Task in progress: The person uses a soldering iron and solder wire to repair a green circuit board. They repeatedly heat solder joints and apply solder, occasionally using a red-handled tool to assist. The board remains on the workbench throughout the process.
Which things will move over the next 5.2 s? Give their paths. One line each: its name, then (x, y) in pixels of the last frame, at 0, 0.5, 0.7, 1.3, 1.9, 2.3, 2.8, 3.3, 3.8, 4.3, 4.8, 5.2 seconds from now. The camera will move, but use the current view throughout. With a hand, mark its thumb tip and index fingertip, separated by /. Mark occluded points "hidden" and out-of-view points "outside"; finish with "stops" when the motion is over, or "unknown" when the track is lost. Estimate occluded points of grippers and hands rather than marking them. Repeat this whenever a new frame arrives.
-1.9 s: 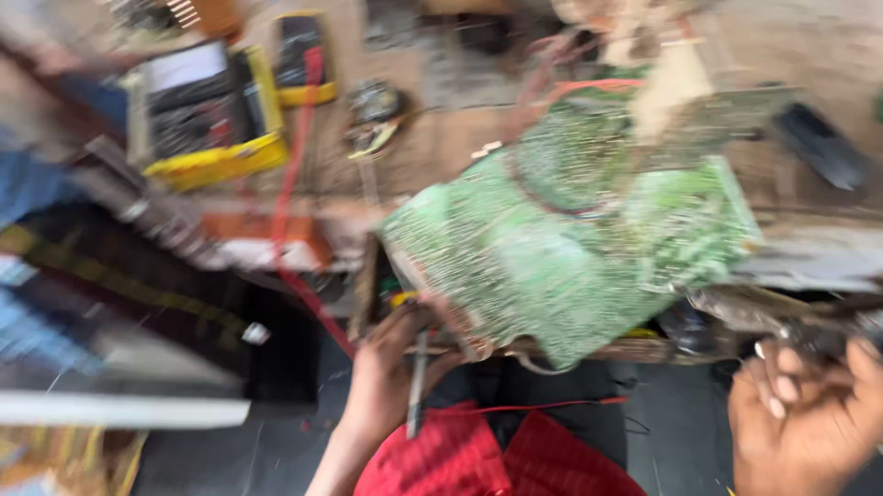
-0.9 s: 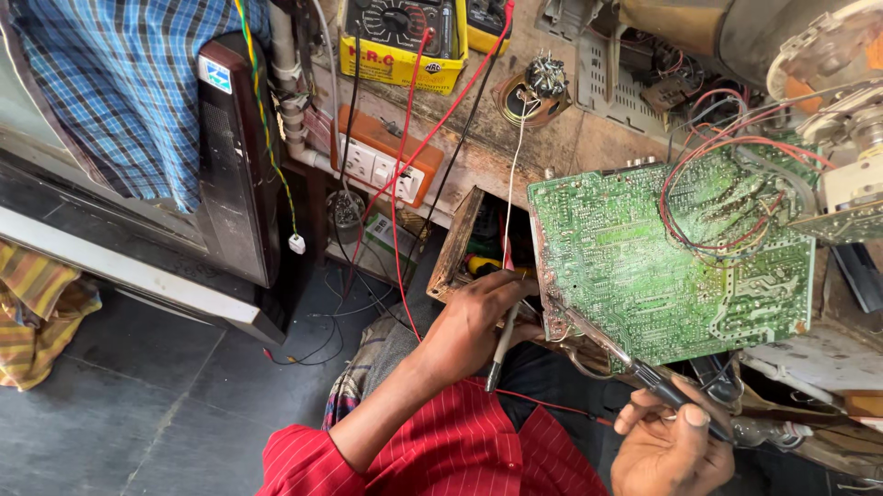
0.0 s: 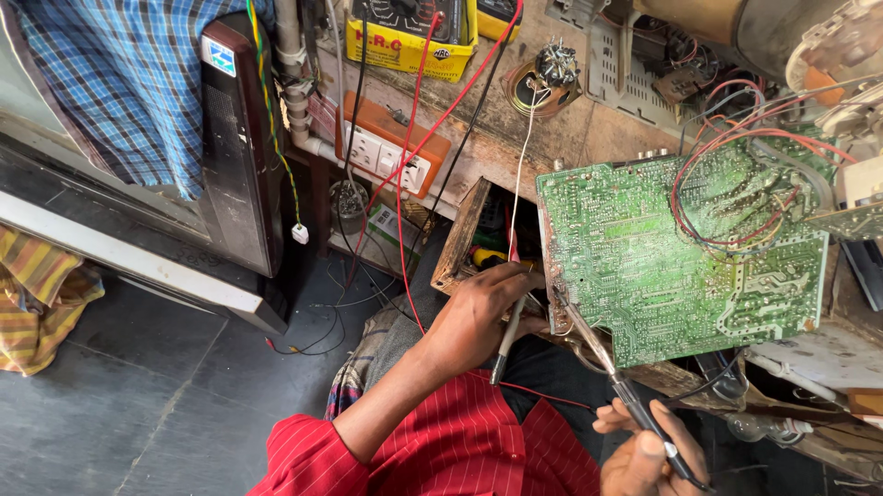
black-handled soldering iron: (618, 383) (622, 378) (634, 374) (630, 373) (633, 376) (633, 374) (630, 370) (617, 381) (609, 385) (611, 385) (587, 389) (590, 390)
slim beige pen-like tool with dark end: (508, 338) (508, 337) (508, 330) (505, 322) (511, 319) (511, 319) (510, 317) (509, 317) (509, 317) (508, 317) stops
left hand: (543, 329)/(543, 283) (543, 327)/(543, 282) (544, 324)/(539, 279) (543, 308)/(535, 276) (542, 304)/(532, 274) (543, 304)/(532, 277) (544, 303)/(533, 275) stops
right hand: (653, 437)/(661, 405) (665, 422)/(655, 391) (681, 428)/(669, 396) (674, 421)/(661, 389) (681, 422)/(660, 393) (679, 419)/(657, 389) (674, 418)/(658, 385) (649, 433)/(659, 400) (630, 437)/(647, 406) (634, 439)/(647, 408) (594, 439)/(611, 417) (601, 438)/(618, 412)

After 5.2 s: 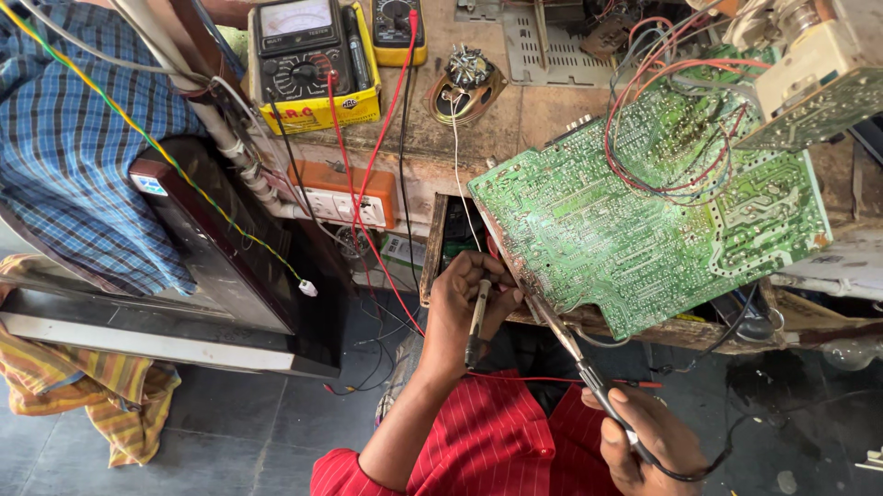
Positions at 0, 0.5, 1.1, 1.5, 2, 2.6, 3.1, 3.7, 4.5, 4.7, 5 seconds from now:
black-handled soldering iron: (586, 373) (589, 375) (580, 375) (595, 373) (615, 372) (606, 387) (599, 388) (609, 356) stops
right hand: (609, 420)/(618, 389) (614, 424)/(621, 391) (592, 428)/(605, 394) (614, 423)/(623, 389) (639, 421)/(649, 387) (627, 449)/(638, 410) (626, 448)/(633, 407) (656, 380)/(640, 360) (654, 379)/(631, 363) (657, 382)/(635, 364) (659, 382)/(638, 365)

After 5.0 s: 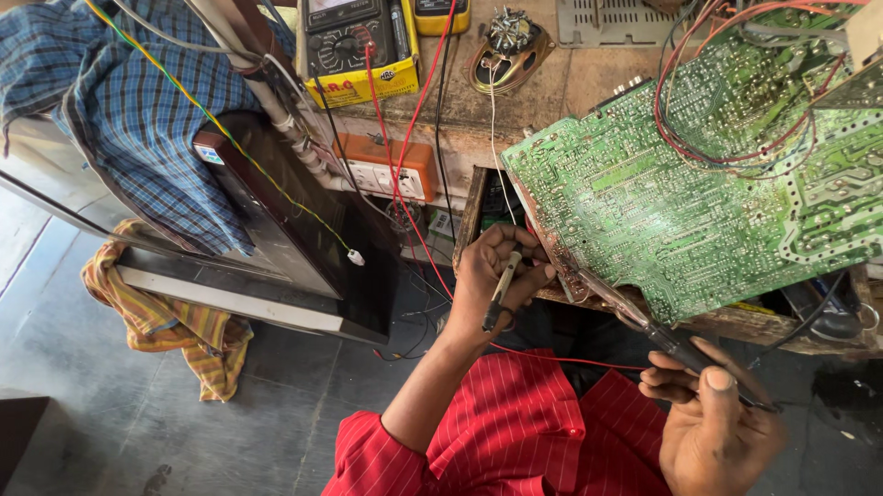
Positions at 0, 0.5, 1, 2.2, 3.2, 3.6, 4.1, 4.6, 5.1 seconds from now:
black-handled soldering iron: (660, 333) (656, 341) (647, 351) (651, 353) (682, 347) (683, 347) (690, 328) (682, 325) (670, 336)
slim beige pen-like tool with dark end: (502, 289) (503, 295) (518, 336) (514, 337) (517, 334) stops
left hand: (553, 271)/(535, 247) (549, 272)/(531, 251) (552, 289)/(527, 279) (547, 287)/(522, 280) (551, 285)/(526, 278) (554, 284)/(528, 275) (555, 285)/(533, 272) stops
right hand: (716, 368)/(693, 348) (706, 383)/(693, 358) (678, 394)/(687, 356) (678, 403)/(685, 364) (719, 403)/(731, 361) (720, 403)/(731, 362) (751, 370)/(735, 339) (743, 361)/(727, 332) (721, 377)/(714, 344)

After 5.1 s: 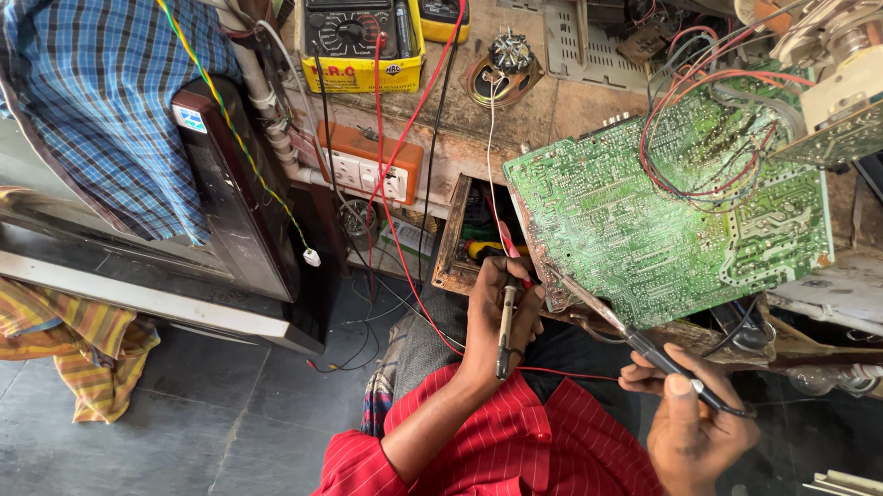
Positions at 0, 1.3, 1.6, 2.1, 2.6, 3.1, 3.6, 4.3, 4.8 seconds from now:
black-handled soldering iron: (636, 339) (634, 341) (657, 336) (649, 338) (644, 333) (648, 329) (647, 326) (645, 327) (655, 326)
slim beige pen-like tool with dark end: (505, 331) (507, 330) (508, 331) (506, 329) (506, 331) (507, 331) (506, 330) (506, 332) (484, 349)
left hand: (543, 289)/(523, 277) (544, 287)/(525, 276) (544, 287)/(527, 277) (544, 286)/(528, 278) (543, 286)/(527, 277) (544, 286)/(528, 277) (541, 286)/(526, 277) (542, 286)/(526, 280) (514, 297)/(500, 292)
right hand: (678, 374)/(671, 347) (677, 376)/(672, 345) (700, 376)/(690, 348) (696, 374)/(685, 346) (695, 363)/(676, 340) (699, 358)/(677, 337) (699, 355)/(675, 337) (698, 356)/(676, 335) (711, 354)/(686, 336)

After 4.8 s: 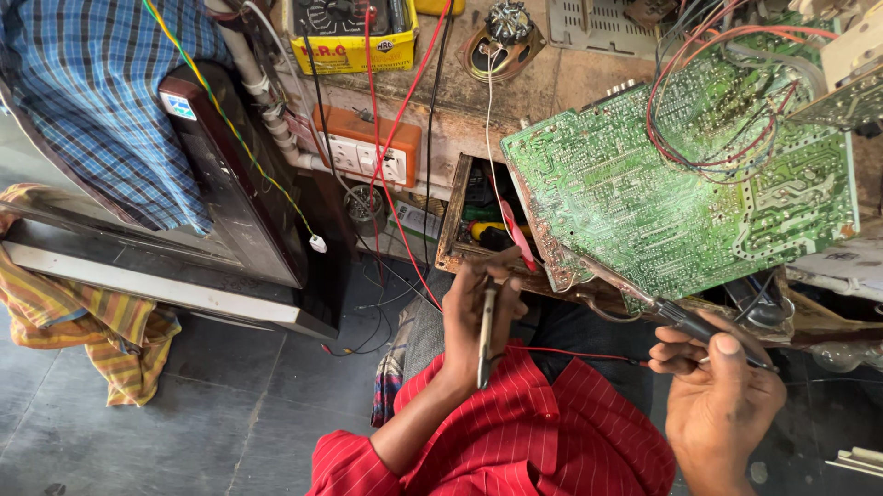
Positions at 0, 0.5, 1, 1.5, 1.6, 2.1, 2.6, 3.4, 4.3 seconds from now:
black-handled soldering iron: (665, 309) (672, 311) (643, 324) (648, 330) (653, 328) (650, 320) (658, 315) (664, 316) (636, 340)
slim beige pen-like tool with dark end: (486, 335) (470, 369) (466, 362) (465, 358) stops
left hand: (516, 282)/(502, 277) (499, 331)/(492, 325) (498, 326)/(489, 321) (497, 321)/(489, 318) stops
right hand: (724, 337)/(698, 317) (730, 339)/(703, 323) (700, 350)/(679, 329) (707, 358)/(685, 339) (710, 355)/(688, 336) (706, 348)/(686, 329) (718, 342)/(690, 324) (726, 343)/(697, 327) (669, 379)/(674, 349)

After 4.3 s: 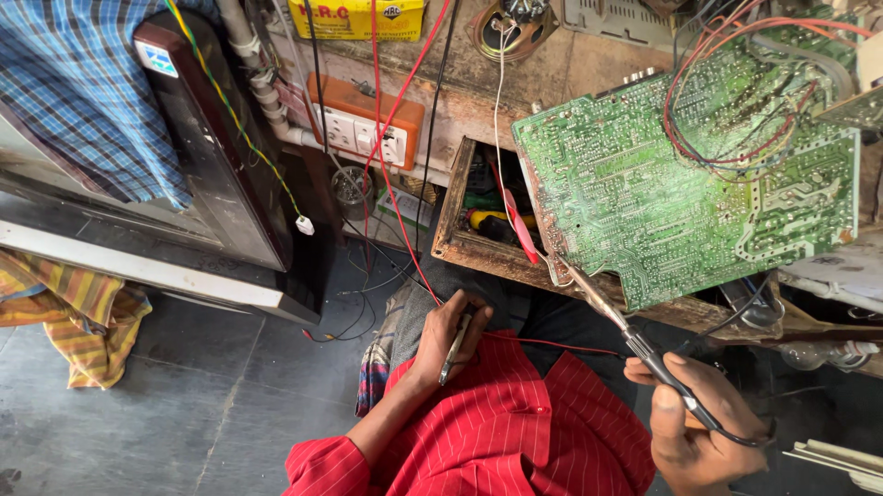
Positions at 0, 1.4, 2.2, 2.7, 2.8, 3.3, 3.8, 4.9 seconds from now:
black-handled soldering iron: (636, 342) (632, 341) (633, 343) (635, 344) (632, 342) (630, 341) (634, 340) (709, 329)
slim beige pen-like tool with dark end: (454, 349) (453, 348) (452, 348) (453, 348) (453, 347) (454, 348) (454, 347) (507, 343)
left hand: (488, 310)/(480, 309) (488, 309)/(479, 306) (487, 309)/(479, 306) (488, 309)/(481, 307) (488, 309)/(480, 307) (488, 310)/(480, 306) (488, 308)/(481, 306) (550, 308)/(530, 284)
right hand: (669, 383)/(675, 352) (663, 379)/(668, 352) (661, 378)/(668, 352) (667, 383)/(673, 353) (663, 380)/(670, 352) (661, 377)/(667, 352) (663, 377)/(669, 350) (757, 365)/(743, 341)

